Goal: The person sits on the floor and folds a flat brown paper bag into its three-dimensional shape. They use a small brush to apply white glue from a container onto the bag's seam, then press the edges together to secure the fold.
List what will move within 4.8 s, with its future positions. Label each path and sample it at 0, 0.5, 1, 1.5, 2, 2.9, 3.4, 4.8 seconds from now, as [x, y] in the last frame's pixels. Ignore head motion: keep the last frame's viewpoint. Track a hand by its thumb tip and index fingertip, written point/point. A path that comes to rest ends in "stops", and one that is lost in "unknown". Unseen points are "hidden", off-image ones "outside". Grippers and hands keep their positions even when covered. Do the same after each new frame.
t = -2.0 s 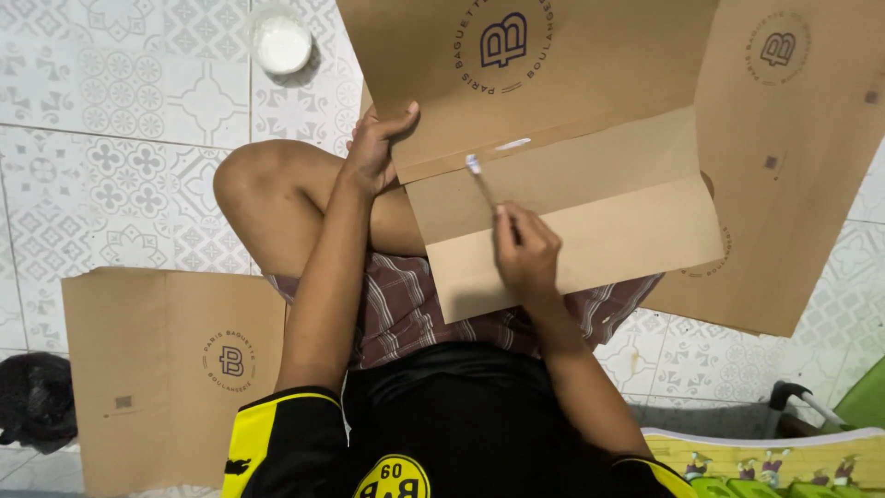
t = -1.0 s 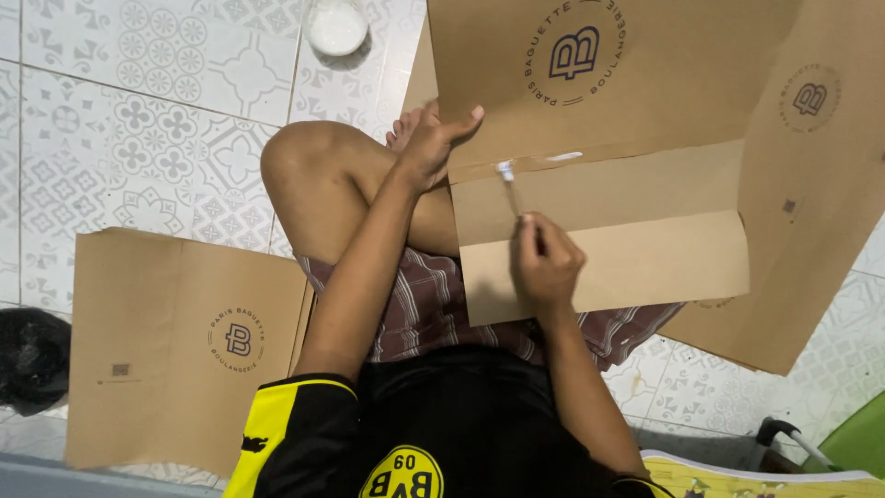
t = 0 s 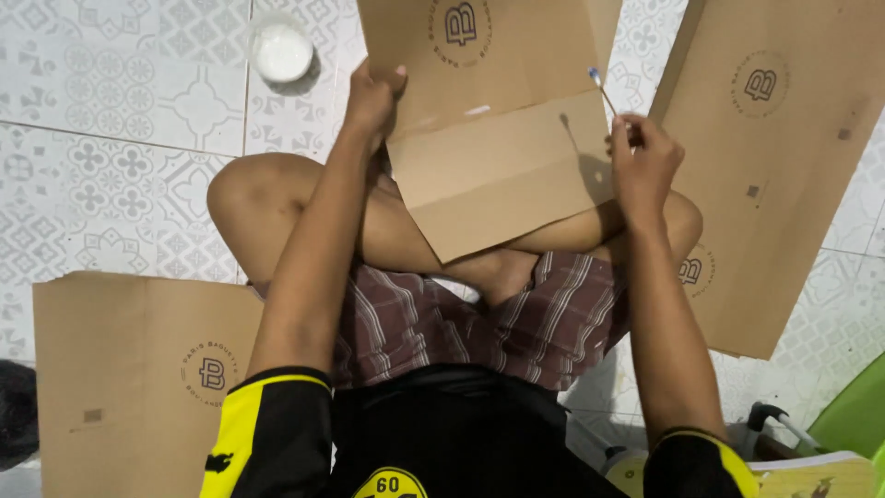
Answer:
brown paper bag with logo: [491, 94] [498, 53] [505, 52] [509, 53] [506, 52] [509, 51] [507, 52] [497, 47]
small glue brush: [608, 101] [607, 60] [605, 55] [567, 68] [593, 54] [542, 73] [566, 66] [525, 74]
left hand: [404, 71]/[392, 50] [400, 57]/[366, 49] [412, 56]/[367, 33] [409, 55]/[373, 28] [408, 56]/[373, 30] [408, 56]/[373, 25] [407, 57]/[371, 26] [404, 57]/[365, 24]
right hand: [620, 122]/[613, 123] [616, 72]/[615, 70] [614, 67]/[612, 68] [587, 76]/[582, 82] [595, 74]/[587, 81] [556, 89]/[550, 93] [571, 81]/[566, 88] [529, 94]/[525, 95]

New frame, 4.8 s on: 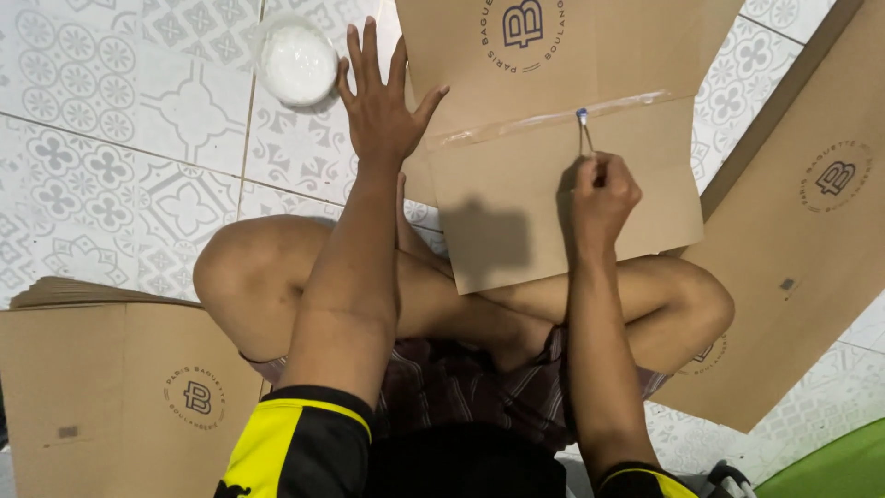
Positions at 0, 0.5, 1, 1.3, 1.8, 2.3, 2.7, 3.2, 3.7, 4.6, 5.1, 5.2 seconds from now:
small glue brush: [588, 140] [543, 145] [481, 157] [477, 160] [444, 168] [449, 162] [441, 164] [450, 164] [444, 169] [457, 162] [652, 117] [698, 111]
right hand: [587, 165]/[581, 164] [565, 158]/[560, 168] [501, 179]/[494, 183] [492, 181]/[483, 193] [461, 185]/[456, 188] [460, 182]/[454, 188] [455, 182]/[449, 190] [460, 186]/[458, 190] [453, 188]/[453, 196] [472, 184]/[468, 196] [665, 135]/[661, 135] [711, 129]/[706, 132]

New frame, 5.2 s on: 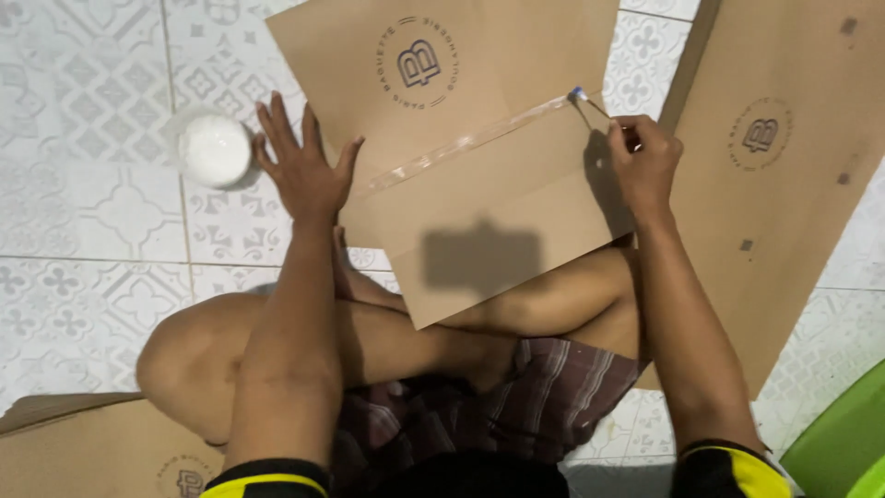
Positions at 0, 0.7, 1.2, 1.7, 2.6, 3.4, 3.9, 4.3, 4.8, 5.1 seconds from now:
small glue brush: [599, 109] [608, 101] [573, 114] [580, 110] [604, 99] [609, 100] [570, 115] [553, 128] [558, 126] [587, 105]
right hand: [615, 123]/[611, 127] [615, 120]/[615, 116] [588, 125]/[587, 127] [582, 129]/[581, 134] [616, 117]/[616, 115] [615, 113]/[614, 109] [582, 123]/[579, 127] [566, 133]/[565, 135] [563, 134]/[561, 136] [585, 118]/[582, 121]

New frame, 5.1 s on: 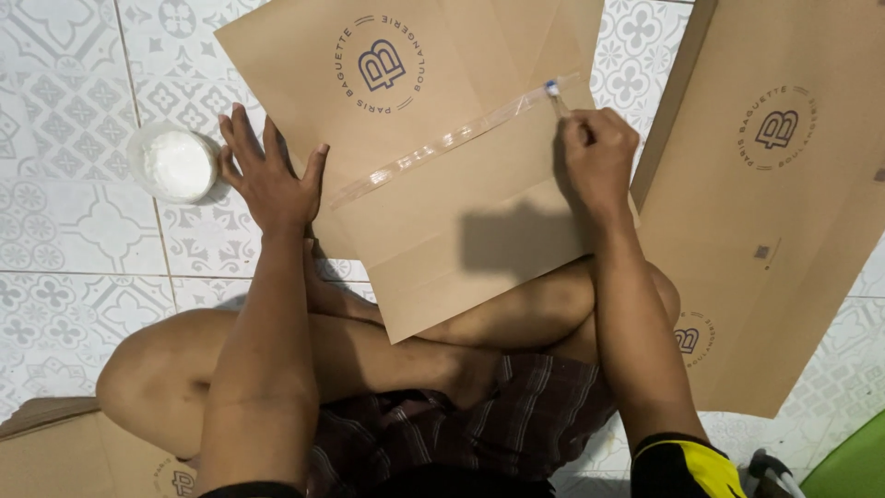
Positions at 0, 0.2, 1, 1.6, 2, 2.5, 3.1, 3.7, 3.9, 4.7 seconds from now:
brown paper bag with logo: [442, 120] [444, 120] [443, 118] [444, 118] [444, 117] [444, 119] [442, 123] [426, 123] [420, 126] [432, 122]
small glue brush: [564, 107] [554, 111] [590, 95] [586, 97] [582, 100] [590, 90] [540, 123] [402, 185] [373, 200] [547, 109]
right hand: [563, 121]/[560, 124] [569, 119]/[567, 121] [600, 109]/[598, 103] [595, 104]/[584, 110] [597, 110]/[594, 109] [599, 103]/[596, 99] [550, 130]/[551, 130] [409, 194]/[409, 195] [389, 206]/[389, 222] [558, 116]/[555, 115]

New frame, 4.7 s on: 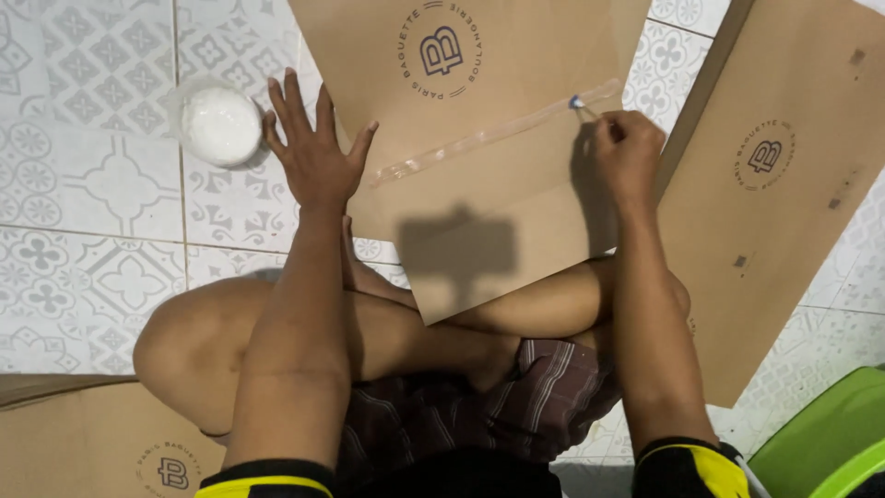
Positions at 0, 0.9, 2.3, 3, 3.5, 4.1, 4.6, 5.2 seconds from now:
brown paper bag with logo: [489, 113] [489, 111] [490, 112] [468, 106] [473, 108] [485, 122] [495, 143] [495, 135]
small glue brush: [592, 115] [454, 170] [602, 108] [383, 113] [263, 126] [242, 119] stops
left hand: [373, 119]/[327, 84] [371, 119]/[324, 85] [371, 117]/[325, 88] [367, 125]/[314, 75] [355, 121]/[313, 71] [343, 123]/[299, 79] [399, 305]/[441, 262] [393, 237]/[401, 210]
right hand: [602, 123]/[597, 121] [464, 179]/[455, 183] [617, 118]/[611, 129] [381, 124]/[376, 125] [331, 146]/[333, 124] [646, 198]/[648, 185] [636, 211]/[629, 193] [653, 206]/[643, 192]

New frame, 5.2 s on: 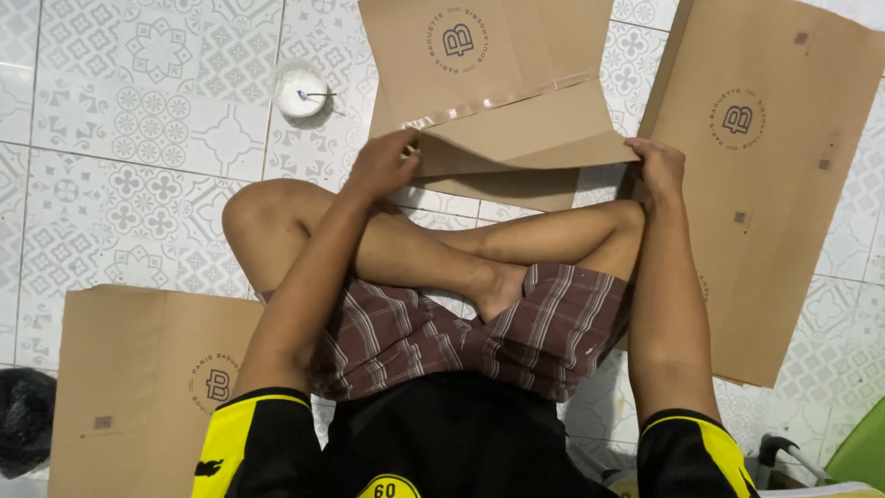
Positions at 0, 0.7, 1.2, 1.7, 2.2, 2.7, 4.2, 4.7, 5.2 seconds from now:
left hand: [418, 162]/[425, 142] [397, 125]/[391, 114] [394, 129]/[374, 96] [394, 135]/[379, 106] [393, 122]/[382, 105] [392, 94]/[385, 80] [390, 90]/[396, 74] [436, 108]/[411, 84] [433, 112]/[411, 86]
right hand: [635, 145]/[627, 137] [607, 149]/[612, 144] [588, 141]/[607, 132] [577, 142]/[595, 130] [586, 134]/[600, 128] [591, 107]/[599, 105] [592, 108]/[599, 102] stops

